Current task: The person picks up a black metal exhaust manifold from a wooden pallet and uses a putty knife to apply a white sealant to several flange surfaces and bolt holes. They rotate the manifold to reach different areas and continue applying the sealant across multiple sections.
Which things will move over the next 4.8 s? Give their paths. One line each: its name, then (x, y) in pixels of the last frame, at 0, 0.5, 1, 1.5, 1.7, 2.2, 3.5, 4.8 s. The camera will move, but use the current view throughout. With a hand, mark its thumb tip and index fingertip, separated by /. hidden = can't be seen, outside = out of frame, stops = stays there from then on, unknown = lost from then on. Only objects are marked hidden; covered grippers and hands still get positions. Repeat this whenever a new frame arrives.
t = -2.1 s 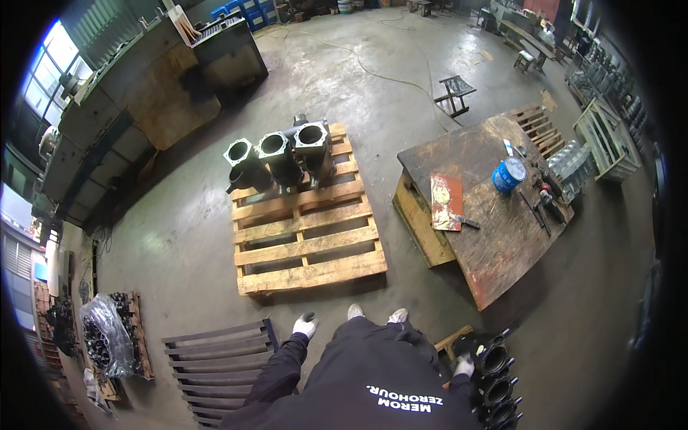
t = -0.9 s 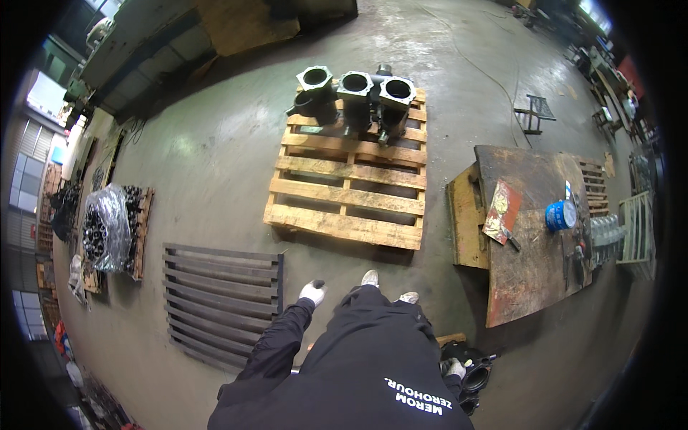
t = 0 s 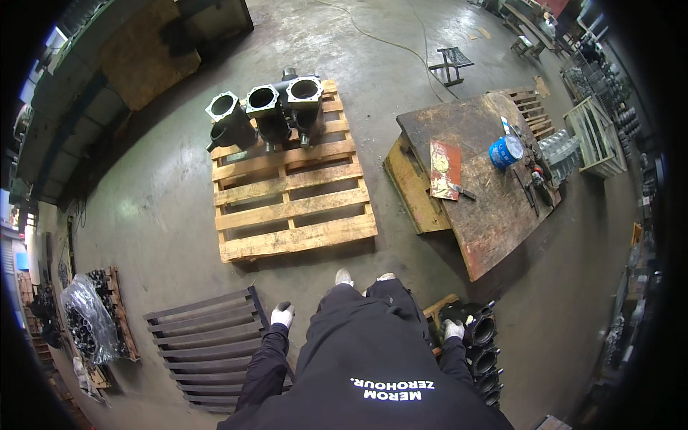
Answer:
left hand: (291, 307)/(289, 303) (293, 302)/(290, 298) (293, 285)/(288, 281) (290, 310)/(286, 310) (281, 289)/(279, 291) (238, 261)/(236, 261) (221, 285)/(222, 287) (169, 251)/(170, 250)
right hand: (445, 321)/(454, 318) (445, 308)/(448, 308) (444, 258)/(452, 254) (437, 242)/(445, 238) (429, 220)/(434, 215) (410, 188)/(417, 180) (381, 182)/(385, 177) (334, 203)/(355, 199)

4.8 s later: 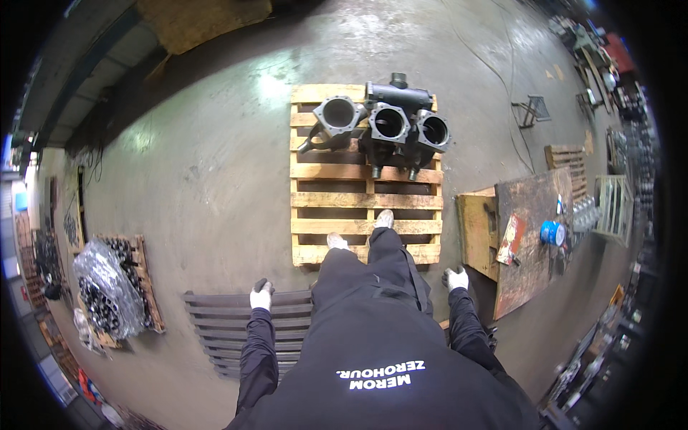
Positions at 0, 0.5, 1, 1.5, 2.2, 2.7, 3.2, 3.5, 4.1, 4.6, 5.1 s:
black cast metal manifold: (426, 142) (426, 142) (426, 142) (426, 142) (426, 142) (419, 141) (427, 149) (431, 151) (426, 216) (436, 223) (430, 238)
left hand: (268, 284)/(266, 280) (301, 274)/(295, 272) (333, 240)/(326, 237) (308, 206)/(304, 203) (391, 176)/(395, 160) (425, 151)/(431, 144) (425, 148)/(429, 142) (438, 149)/(436, 142) (437, 244)/(435, 238) (431, 239)/(433, 231) (419, 254)/(418, 247)
right hand: (446, 270)/(457, 265) (449, 246)/(455, 240) (427, 202)/(428, 200) (382, 196)/(386, 192) (402, 191)/(418, 191) (390, 181)/(395, 179) (397, 175)/(401, 172) (416, 189)/(415, 189) (417, 258)/(418, 255) (407, 259)/(409, 255) (408, 272)/(411, 268)

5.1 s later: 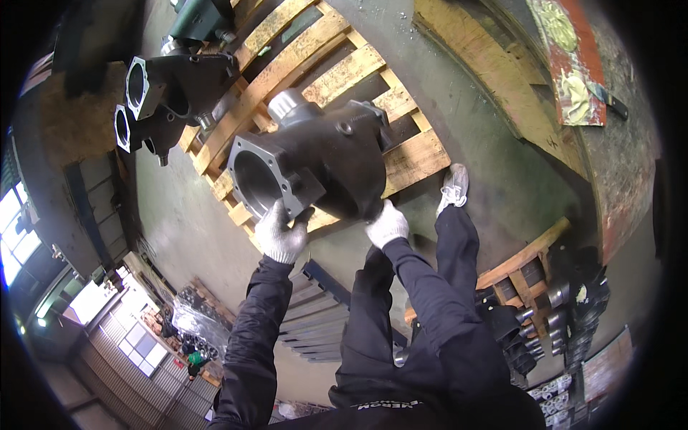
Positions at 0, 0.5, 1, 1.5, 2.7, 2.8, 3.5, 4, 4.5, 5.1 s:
black cast metal manifold: (320, 159) (327, 171) (312, 191) (256, 190) (249, 194) (256, 184) (313, 171) (331, 180) (350, 176) (355, 170)
putty knife with black handle: (607, 99) (607, 99) (607, 99) (607, 99) (607, 99) (607, 99) (607, 99) (607, 99) (607, 99) (620, 142)
left hand: (310, 211)/(294, 201) (324, 222)/(308, 208) (319, 235)/(314, 229) (331, 235)/(325, 232) (338, 219)/(334, 221) (336, 222)/(332, 223) (302, 225)/(313, 225) (286, 231)/(304, 233) (284, 220)/(294, 220) (286, 203)/(294, 203)
right hand: (370, 223)/(383, 207) (388, 239)/(400, 220) (396, 240)/(405, 219) (332, 189)/(321, 179) (287, 177)/(283, 171) (274, 186)/(266, 182) (449, 190)/(447, 183) (437, 215)/(439, 196) (599, 175)/(610, 161) (614, 162)/(621, 141)

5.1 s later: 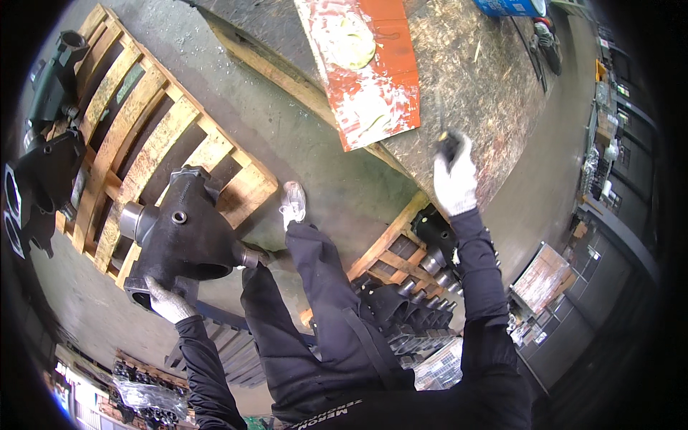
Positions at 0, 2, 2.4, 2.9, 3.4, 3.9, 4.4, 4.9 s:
black cast metal manifold: (183, 236) (175, 247) (178, 250) (177, 248) (176, 248) (176, 249) (177, 247) (179, 244)
putty knife with black handle: (444, 134) (212, 207) (217, 217) (211, 216) (209, 222) (209, 214) (211, 234) (380, 159)
left hand: (145, 278)/(153, 272) (156, 306)/(167, 301) (158, 310)/(164, 304) (153, 308)/(156, 302) (150, 310)/(161, 306) (151, 311)/(160, 308) (150, 309)/(159, 303) (147, 299)/(150, 294)
right hand: (441, 153)/(450, 129) (228, 217)/(221, 211) (230, 226)/(224, 218) (225, 225)/(218, 217) (223, 233)/(215, 223) (223, 225)/(215, 215) (225, 241)/(217, 233) (376, 181)/(383, 162)

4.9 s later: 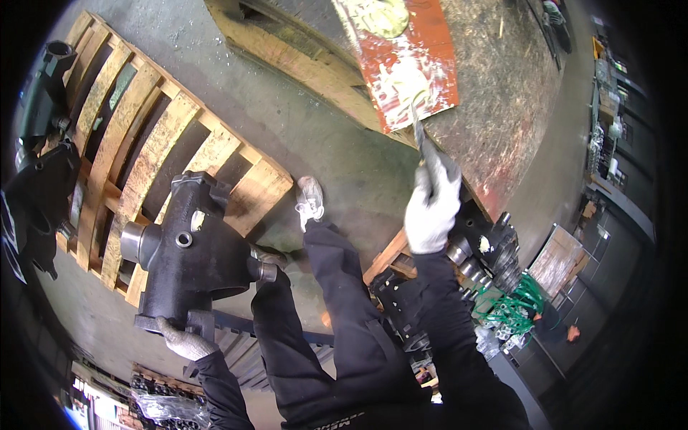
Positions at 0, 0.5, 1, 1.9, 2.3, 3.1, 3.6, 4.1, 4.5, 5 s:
putty knife with black handle: (424, 142) (419, 138) (310, 206) (223, 224) (218, 215) (225, 234) (226, 229) (224, 227) (225, 214) (225, 220)
left hand: (157, 321)/(160, 313) (155, 318)/(161, 312) (160, 320)/(172, 311) (158, 325)/(173, 323) stops
right hand: (416, 168)/(423, 145) (424, 165)/(424, 140) (328, 212)/(314, 201) (241, 235)/(232, 226) (233, 224)/(224, 216) (237, 242)/(220, 234) (240, 241)/(228, 230) (233, 235)/(220, 227) (236, 226)/(227, 214) (243, 231)/(235, 220)

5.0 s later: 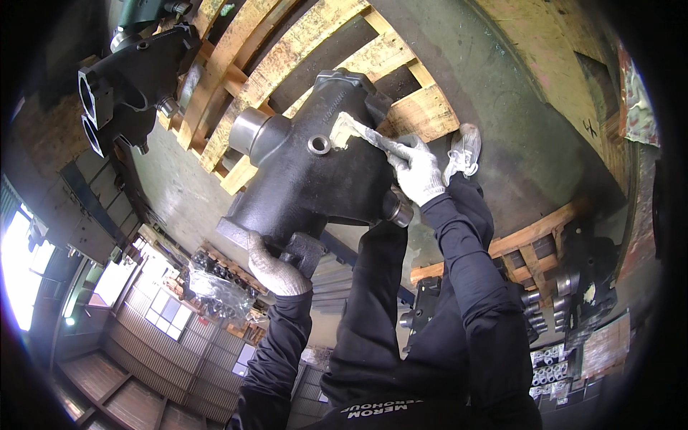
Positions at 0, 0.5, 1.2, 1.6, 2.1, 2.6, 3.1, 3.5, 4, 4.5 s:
putty knife with black handle: (373, 138) (377, 146) (370, 159) (376, 168) (365, 169) (369, 156) (376, 157) (397, 170) (407, 161) (429, 151)
left hand: (252, 233)/(262, 230) (249, 234)/(264, 233) (252, 233)/(264, 231) (248, 233)/(265, 232) (249, 233)/(261, 233) (246, 237)/(264, 235) (248, 238)/(264, 230) (252, 238)/(265, 230) (255, 234)/(266, 227) (241, 208)/(252, 191)
right hand: (390, 157)/(385, 142) (390, 164)/(387, 149) (382, 178)/(373, 159) (391, 188)/(384, 169) (377, 186)/(365, 166) (378, 173)/(370, 155) (391, 178)/(383, 162) (407, 190)/(401, 173) (411, 175)/(408, 165) (414, 169)/(425, 157)

